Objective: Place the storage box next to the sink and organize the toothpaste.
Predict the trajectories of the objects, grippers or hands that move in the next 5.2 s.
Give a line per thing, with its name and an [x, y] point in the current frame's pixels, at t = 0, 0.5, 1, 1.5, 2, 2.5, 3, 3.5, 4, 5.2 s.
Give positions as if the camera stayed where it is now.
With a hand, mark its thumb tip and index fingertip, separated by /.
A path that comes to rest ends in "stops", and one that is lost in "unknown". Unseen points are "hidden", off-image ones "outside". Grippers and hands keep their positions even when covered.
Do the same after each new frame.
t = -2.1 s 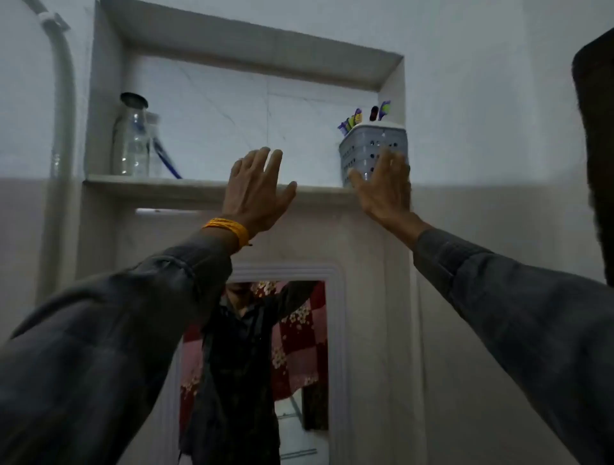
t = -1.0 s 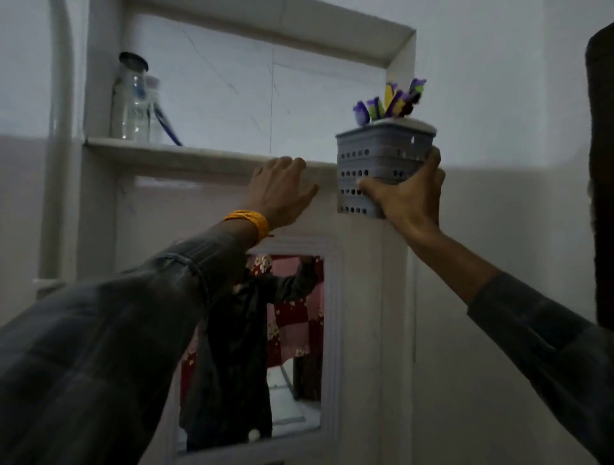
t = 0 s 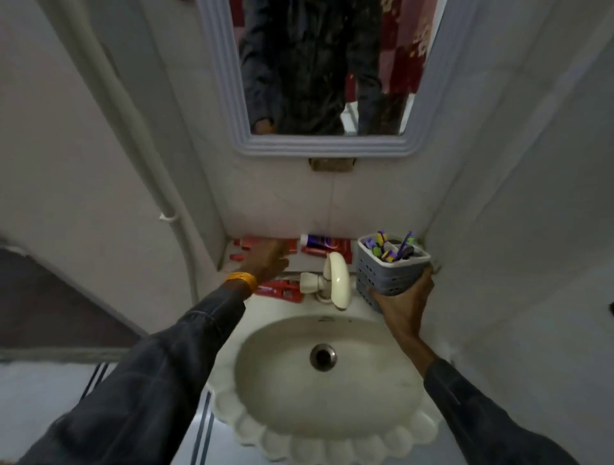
wide red toothpaste tube: [261, 244] [261, 244] [273, 240] [328, 197] [367, 243] [367, 246] [366, 246] [363, 247] [363, 239] [360, 252]
slim red toothpaste tube: [243, 257] [243, 257] [243, 257] [243, 257] [243, 257] [265, 246] [282, 231] [362, 218] hidden hidden
left hand: [286, 261]/[285, 254] [275, 257]/[274, 247] [265, 241]/[262, 237] [328, 202]/[324, 201] [370, 235]/[363, 233] [279, 246]/[266, 246] [294, 234]/[289, 224] [373, 230]/[377, 221] [360, 234]/[369, 211] [303, 250]/[300, 249]
right hand: [364, 289]/[422, 261] [355, 302]/[401, 275] [356, 300]/[402, 270] [356, 298]/[402, 272] [354, 294]/[402, 272] [355, 298]/[402, 270] [355, 298]/[400, 274] [353, 289]/[401, 269] [353, 290]/[403, 271] [354, 298]/[401, 274]

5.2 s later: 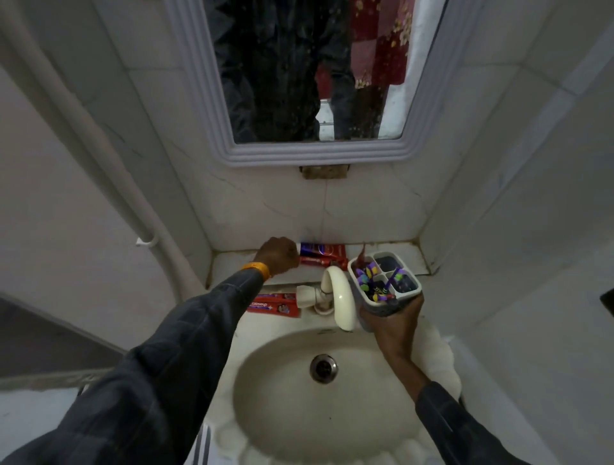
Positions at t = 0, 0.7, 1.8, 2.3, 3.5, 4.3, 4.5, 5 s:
red and purple toothpaste tube: [320, 250] [331, 245] [405, 206] [402, 261] [404, 265] [390, 266] [390, 266] [396, 268]
slim red toothpaste tube: [321, 262] [321, 262] [321, 262] [321, 262] [394, 260] hidden hidden hidden
small red printed toothpaste tube: [273, 298] [273, 298] [273, 298] [273, 298] hidden [284, 298] [287, 295] [342, 222]
left hand: [298, 262]/[295, 260] [323, 254]/[320, 246] [401, 221]/[392, 210] [368, 225]/[368, 224] [394, 256]/[391, 244] [282, 297]/[281, 290] [284, 298]/[281, 286] [350, 221]/[341, 211]

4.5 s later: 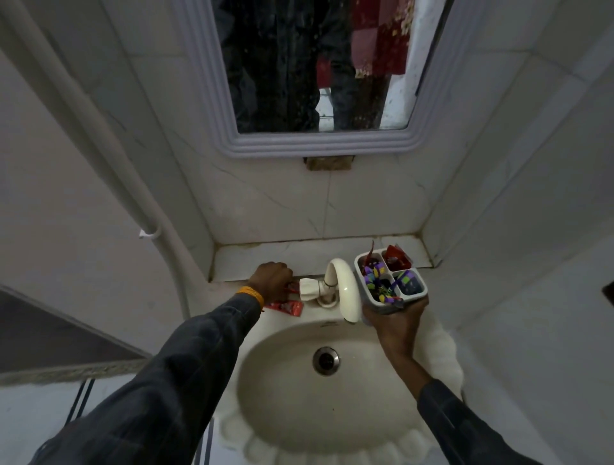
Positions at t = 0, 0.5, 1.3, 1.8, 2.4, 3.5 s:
small red printed toothpaste tube: [291, 287] [346, 211] hidden hidden hidden hidden
small red printed toothpaste tube: [283, 307] [283, 307] [283, 307] [277, 280] [415, 234] [416, 263]
left hand: [287, 291]/[284, 279] [355, 213]/[345, 203] [313, 251]/[313, 250] [288, 283]/[283, 271] [415, 238]/[407, 229] [377, 231]/[373, 225]
right hand: [361, 308]/[406, 279] [360, 309]/[405, 281] [360, 309]/[404, 280] [361, 311]/[403, 284] [362, 307]/[395, 288] [361, 297]/[409, 274]

